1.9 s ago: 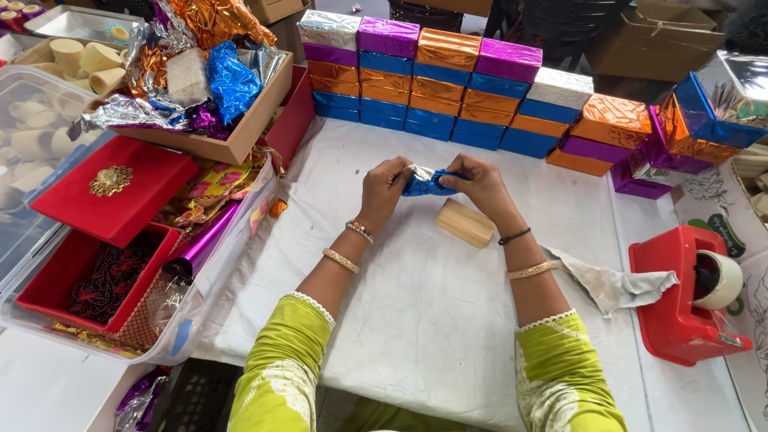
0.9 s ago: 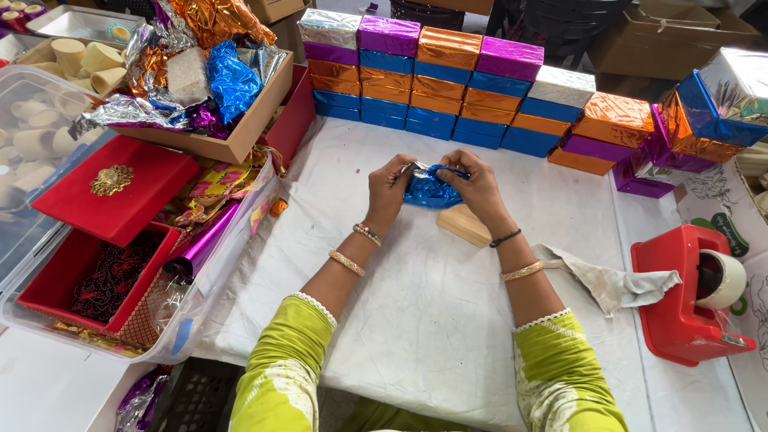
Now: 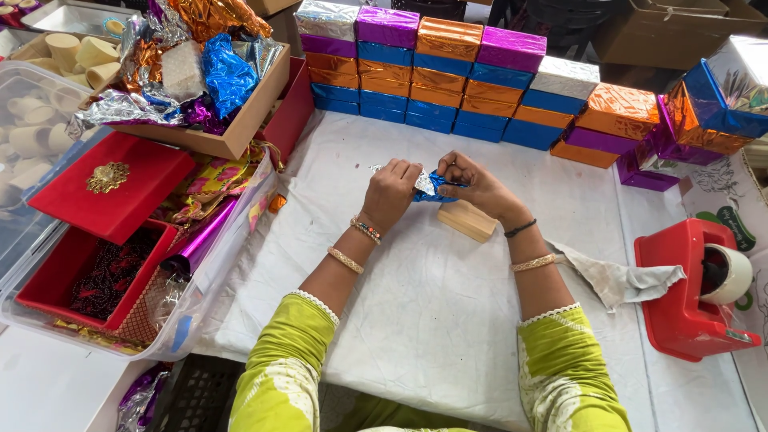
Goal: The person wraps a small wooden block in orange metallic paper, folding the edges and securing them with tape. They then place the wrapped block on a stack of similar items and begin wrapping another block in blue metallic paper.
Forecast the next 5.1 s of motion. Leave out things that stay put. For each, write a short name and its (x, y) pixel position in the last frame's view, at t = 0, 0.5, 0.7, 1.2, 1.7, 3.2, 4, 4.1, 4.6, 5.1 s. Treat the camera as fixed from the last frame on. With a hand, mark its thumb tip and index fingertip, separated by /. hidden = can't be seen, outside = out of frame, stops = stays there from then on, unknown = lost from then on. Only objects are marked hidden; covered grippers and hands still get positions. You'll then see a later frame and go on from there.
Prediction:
blue metallic foil sheet: (430, 187) (432, 192) (433, 191) (451, 192) (440, 188) (431, 195) (447, 170) (446, 167) (422, 209) (412, 212)
left hand: (415, 180)/(420, 166) (416, 182)/(427, 174) (420, 189)/(427, 180) (439, 193)/(440, 187) (418, 171)/(421, 163) (402, 156)/(404, 155) (419, 192)/(421, 153) (417, 193)/(416, 150) (412, 170)/(402, 149) (404, 163)/(394, 171)
right hand: (438, 191)/(439, 174) (437, 185)/(434, 180) (435, 182)/(437, 177) (472, 158)/(470, 159) (442, 183)/(448, 142) (452, 170)/(454, 157) (502, 150)/(495, 150) (499, 154)/(493, 144) (447, 191)/(446, 154) (440, 197)/(436, 161)

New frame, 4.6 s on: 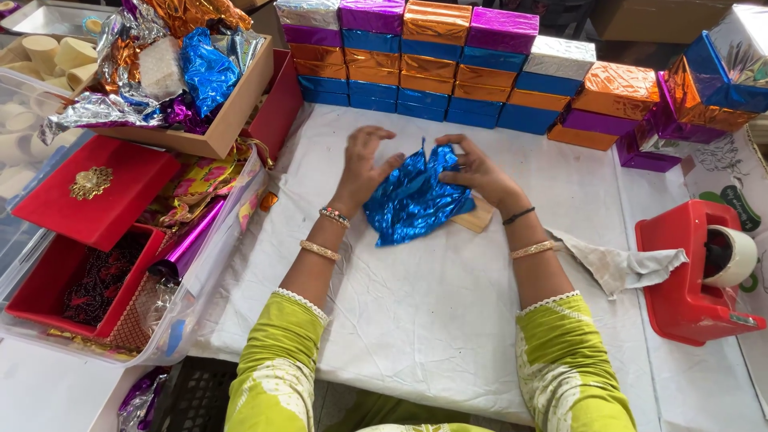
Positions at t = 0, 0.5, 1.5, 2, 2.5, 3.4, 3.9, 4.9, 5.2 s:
left hand: (404, 156)/(393, 135) (397, 150)/(387, 158) (399, 150)/(390, 162) (390, 164)/(394, 144) (403, 173)/(411, 147) (403, 171)/(408, 159) (401, 164)/(396, 155) (404, 154)/(399, 142) (413, 156)/(411, 146)
right hand: (441, 177)/(439, 138) (433, 182)/(428, 146) (451, 141)/(445, 145) (448, 146)/(445, 147) (442, 152)/(446, 138) (437, 166)/(437, 151) (460, 150)/(458, 138) (422, 165)/(425, 156) (425, 159)/(428, 155)

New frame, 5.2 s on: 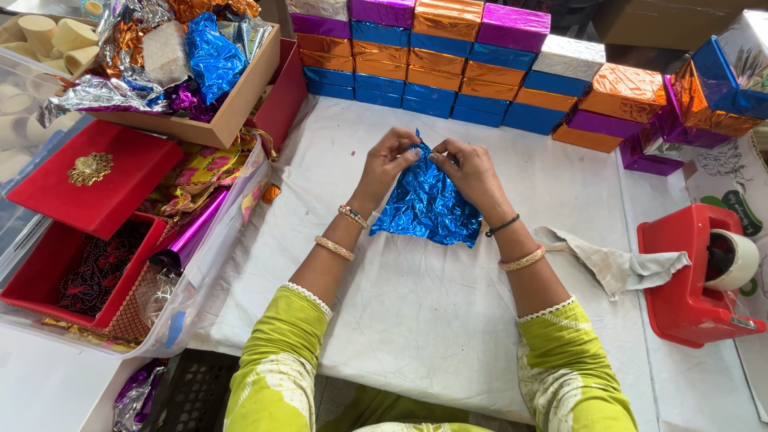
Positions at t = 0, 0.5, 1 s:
left hand: (419, 153)/(416, 144) (421, 162)/(422, 147) (408, 151)/(401, 153)
right hand: (430, 157)/(434, 154) (429, 165)/(433, 158) (434, 179)/(432, 158)

